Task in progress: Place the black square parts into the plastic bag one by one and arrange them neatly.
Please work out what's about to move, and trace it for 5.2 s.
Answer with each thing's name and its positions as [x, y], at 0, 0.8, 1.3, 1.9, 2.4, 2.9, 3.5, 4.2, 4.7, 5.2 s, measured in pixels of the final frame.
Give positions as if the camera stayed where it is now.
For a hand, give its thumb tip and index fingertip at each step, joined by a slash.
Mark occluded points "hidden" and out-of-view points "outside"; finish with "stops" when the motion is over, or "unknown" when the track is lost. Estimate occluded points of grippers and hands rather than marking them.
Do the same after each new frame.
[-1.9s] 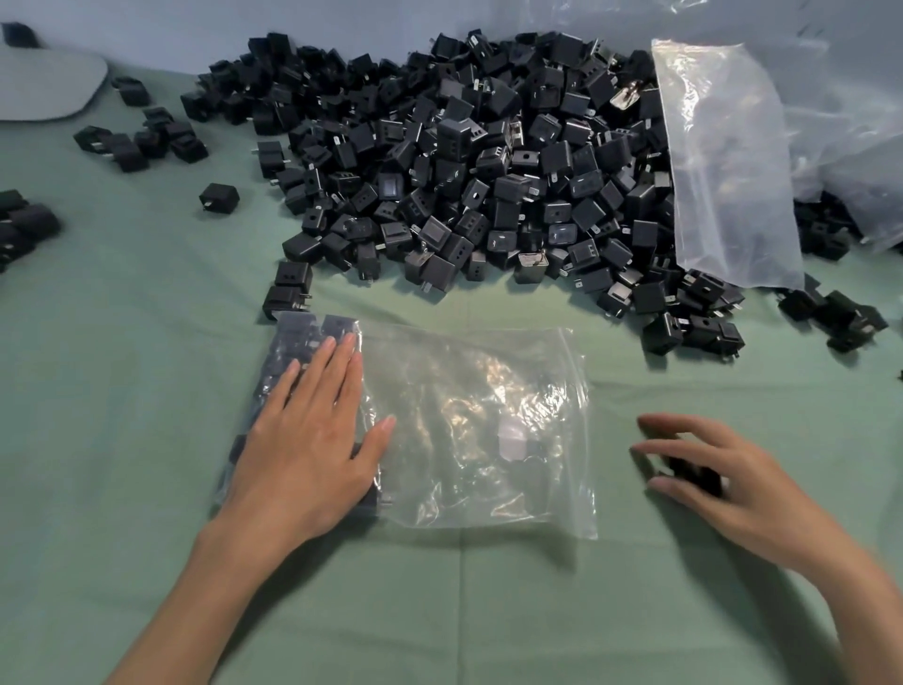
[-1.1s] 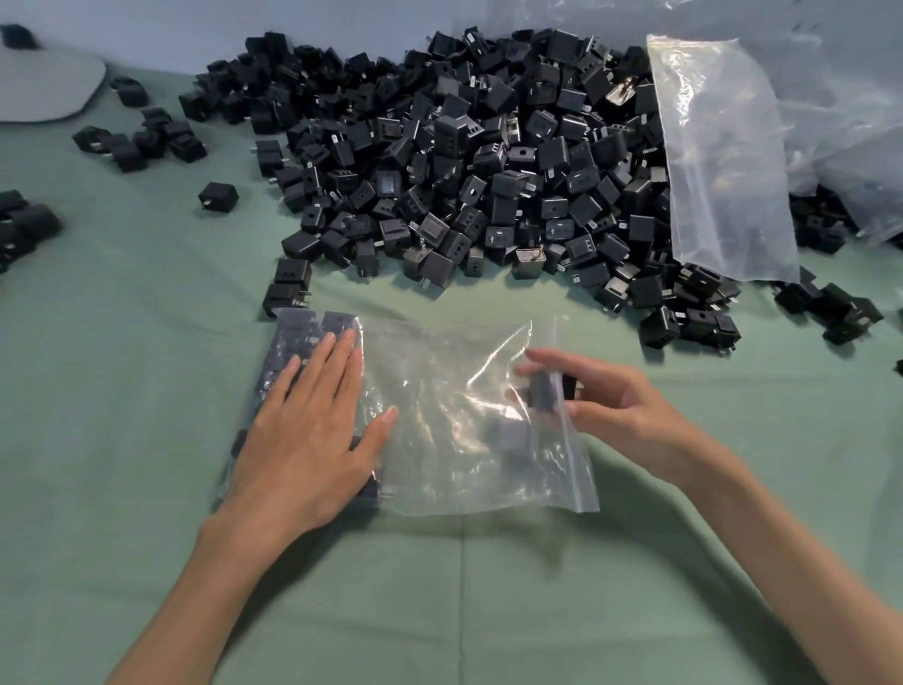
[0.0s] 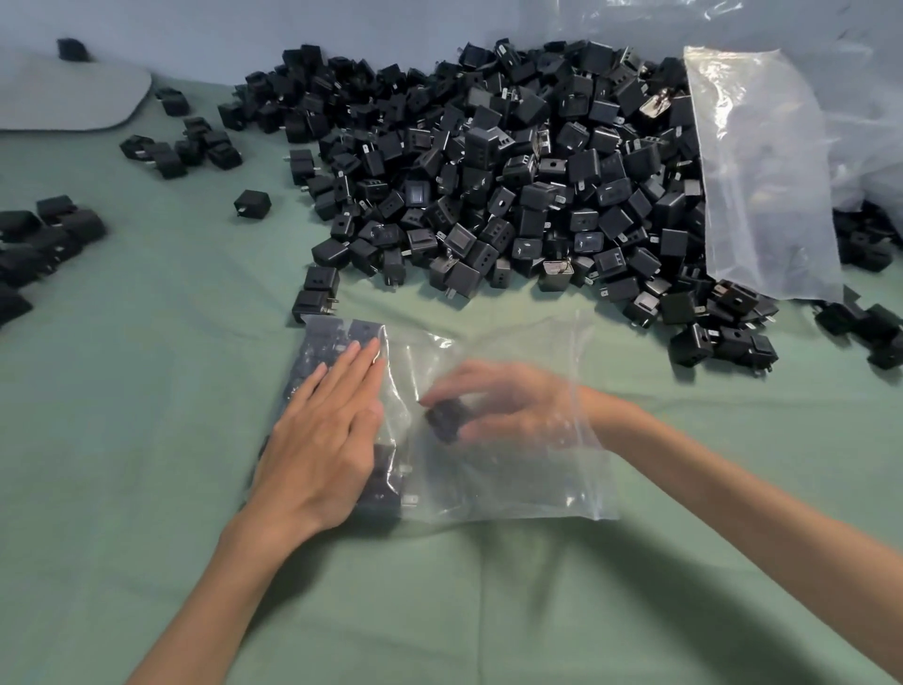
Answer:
black cube charger plug: [447, 418] [412, 412] [397, 433] [387, 432] [387, 432] [387, 432] hidden hidden hidden hidden
black cube charger plug: [690, 345] [690, 345] [690, 345] [690, 345] [690, 373] [550, 449] [411, 400] [396, 409] stops
black cube charger plug: [734, 345] [734, 345] [734, 345] [734, 345] [734, 345] [734, 345] [734, 345] [734, 345] [739, 338] [660, 416]
left hand: [365, 401]/[381, 336] [370, 399]/[377, 329] [387, 408]/[375, 330] [393, 413]/[368, 334] [393, 413]/[369, 337] [396, 418]/[369, 336] [391, 419]/[359, 329] [380, 414]/[368, 334] [384, 414]/[380, 340] [384, 414]/[376, 339]
right hand: [475, 419]/[439, 390] [412, 427]/[398, 407] [409, 427]/[403, 418] [541, 406]/[503, 384] [679, 381]/[689, 354] [546, 431]/[515, 395] [415, 398]/[398, 380] [468, 414]/[409, 397] [720, 338]/[705, 317] [626, 412]/[621, 402]

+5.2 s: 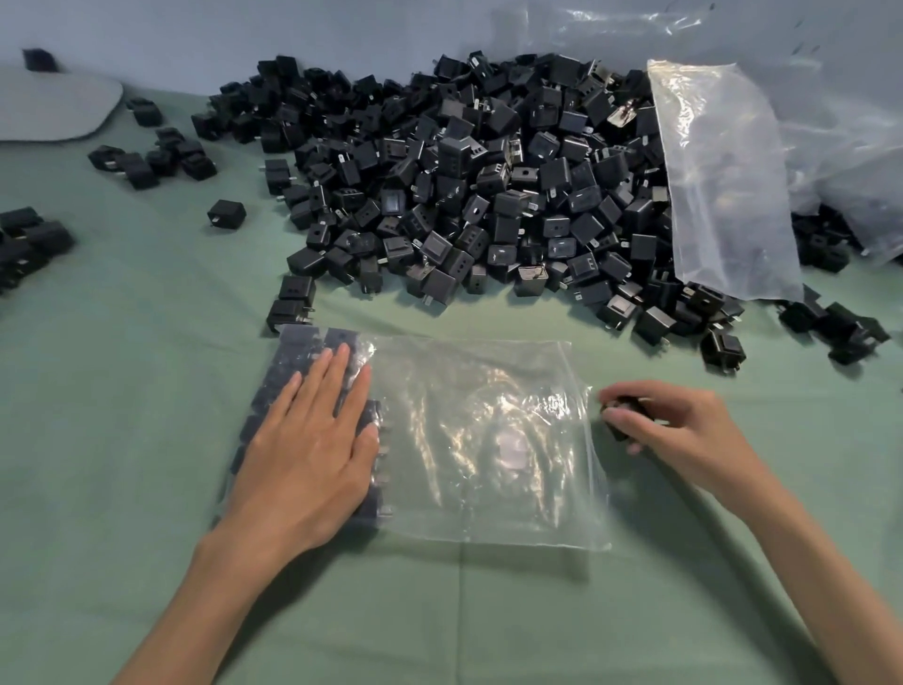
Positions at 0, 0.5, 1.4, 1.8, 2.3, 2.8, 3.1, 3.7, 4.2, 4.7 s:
black cube charger plug: [628, 417] [423, 407] [375, 386] hidden hidden hidden hidden hidden hidden hidden
black cube charger plug: [653, 325] [653, 325] [653, 325] [653, 325] [648, 333] [620, 358] [608, 400] [445, 369] [395, 363] [374, 362]
right hand: [600, 414]/[595, 404] [422, 418]/[407, 394] [385, 382]/[391, 396] [467, 410]/[428, 373] [650, 341]/[664, 330] [597, 370]/[608, 334] [599, 414]/[599, 378] [457, 375]/[435, 344] [418, 377]/[410, 380] [429, 380]/[394, 352]

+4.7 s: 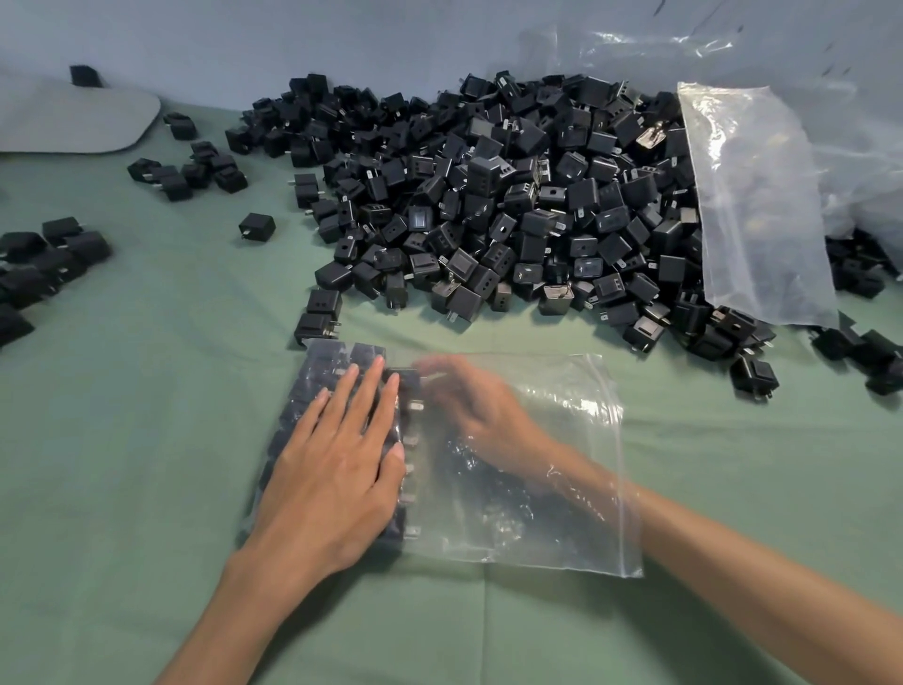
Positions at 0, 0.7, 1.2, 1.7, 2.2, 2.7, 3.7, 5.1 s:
black cube charger plug: [643, 332] [643, 332] [643, 332] [646, 337] [607, 442] [456, 415] [436, 373] [429, 370]
left hand: [392, 439]/[386, 361] [413, 417]/[399, 339] [405, 423]/[408, 349] [408, 424]/[414, 352] [408, 426]/[413, 354] [410, 414]/[411, 349] [411, 430]/[429, 365] [409, 428]/[419, 361]
right hand: [453, 397]/[419, 368] [467, 393]/[436, 327] [577, 427]/[539, 417] [617, 341]/[671, 333] [601, 442]/[582, 440] [462, 415]/[437, 387] [468, 406]/[449, 368] [458, 418]/[434, 366]

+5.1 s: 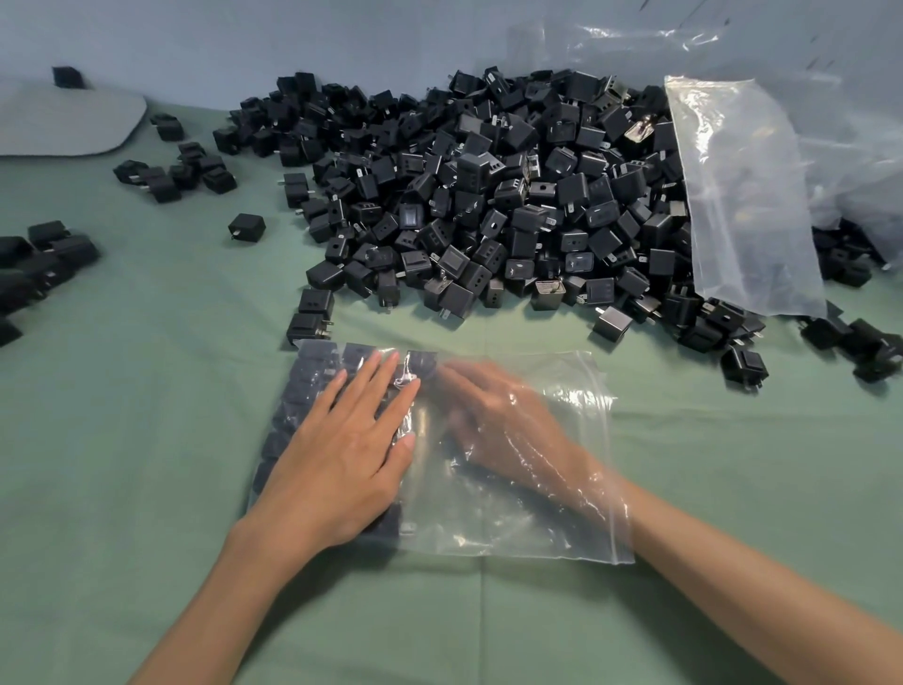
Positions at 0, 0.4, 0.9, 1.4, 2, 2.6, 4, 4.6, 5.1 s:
black cube charger plug: [422, 367] [424, 371] [414, 362] [396, 362] hidden hidden hidden hidden hidden
black cube charger plug: [611, 323] [611, 323] [611, 323] [611, 323] [611, 323] [640, 362] [441, 503] [438, 494] [442, 504]
left hand: [403, 426]/[411, 358] [404, 426]/[410, 358] [400, 426]/[407, 355] [423, 430]/[413, 352] [417, 390]/[413, 326] stops
right hand: [453, 415]/[427, 364] [459, 402]/[433, 378] [445, 403]/[418, 367] [436, 422]/[399, 349] [494, 419]/[466, 387] [624, 353]/[624, 344] [434, 508]/[398, 452] [443, 476]/[405, 444] [449, 489]/[427, 466]

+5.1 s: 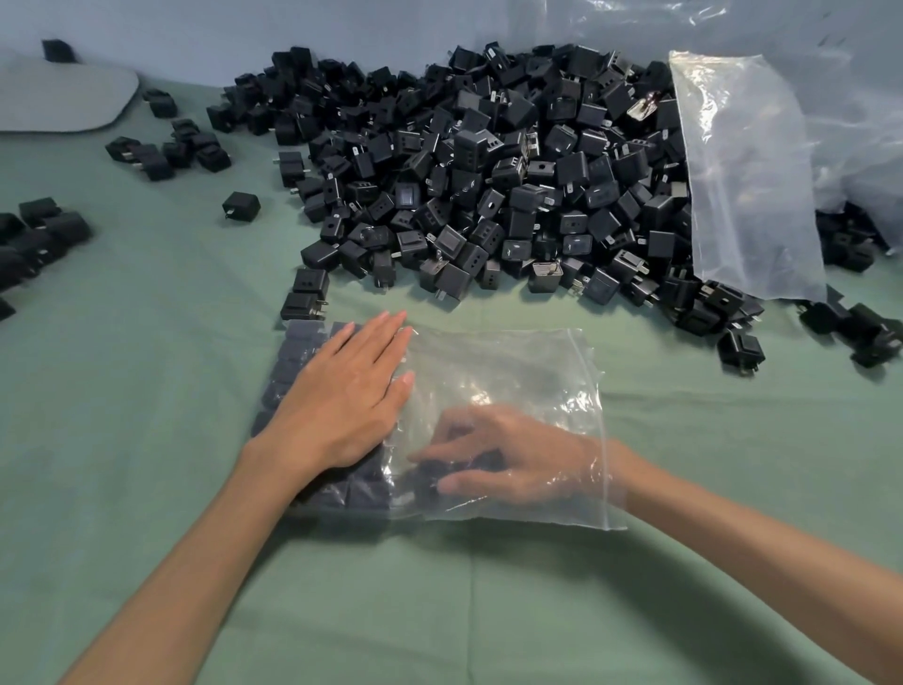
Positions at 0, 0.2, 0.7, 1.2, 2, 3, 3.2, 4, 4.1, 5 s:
black cube charger plug: [433, 480] [431, 489] [422, 493] stops
black cube charger plug: [741, 350] [741, 350] [741, 350] [741, 350] [722, 356] [526, 429] [490, 418] [423, 461] stops
left hand: [404, 371]/[407, 309] [405, 370]/[407, 310] [406, 370]/[405, 310] [410, 364]/[404, 309] [412, 372]/[405, 308] [414, 370]/[405, 310] [414, 370]/[405, 310] [416, 370]/[405, 310] [418, 369]/[406, 310] [426, 390]/[393, 318]
right hand: [441, 467]/[420, 445] [432, 453]/[420, 454] [430, 488]/[398, 452] [444, 480]/[414, 457] [696, 350]/[740, 325] [506, 448]/[482, 420] [477, 442]/[449, 386] [423, 455]/[405, 435] [423, 461]/[412, 439] [418, 485]/[439, 455]

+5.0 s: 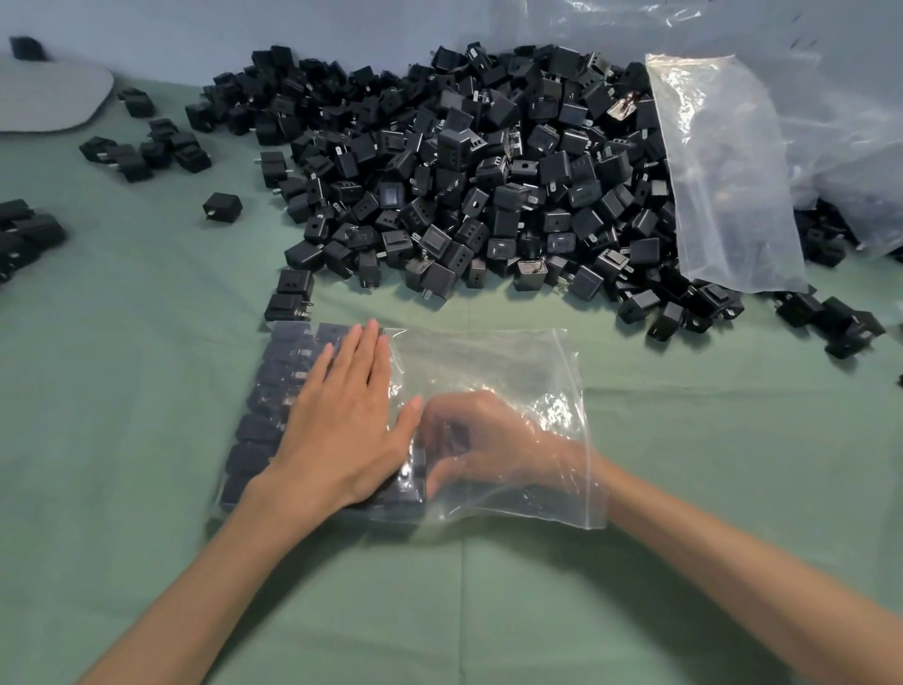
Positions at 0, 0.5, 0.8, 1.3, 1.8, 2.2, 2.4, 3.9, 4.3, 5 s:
black cube charger plug: [666, 321] [666, 321] [666, 332] [557, 422] [452, 414] [408, 421] [404, 428] stops
black cube charger plug: [639, 305] [639, 305] [639, 305] [639, 305] [639, 305] [639, 305] [639, 305] [625, 412] [502, 394] [409, 394]
left hand: [414, 389]/[379, 317] [417, 398]/[377, 319] [393, 386]/[382, 321] [362, 359]/[376, 314] [381, 371]/[381, 319] [378, 371]/[380, 319] [382, 375]/[380, 318] [391, 393]/[376, 320] [389, 395]/[377, 322] [392, 385]/[381, 319]
right hand: [406, 484]/[427, 453] [657, 292]/[653, 290] [642, 345]/[652, 318] [543, 407]/[519, 380] [436, 416]/[405, 363] [408, 414]/[390, 383] [406, 413]/[387, 393] [594, 404]/[586, 403] [500, 400]/[481, 384] [417, 394]/[395, 362]

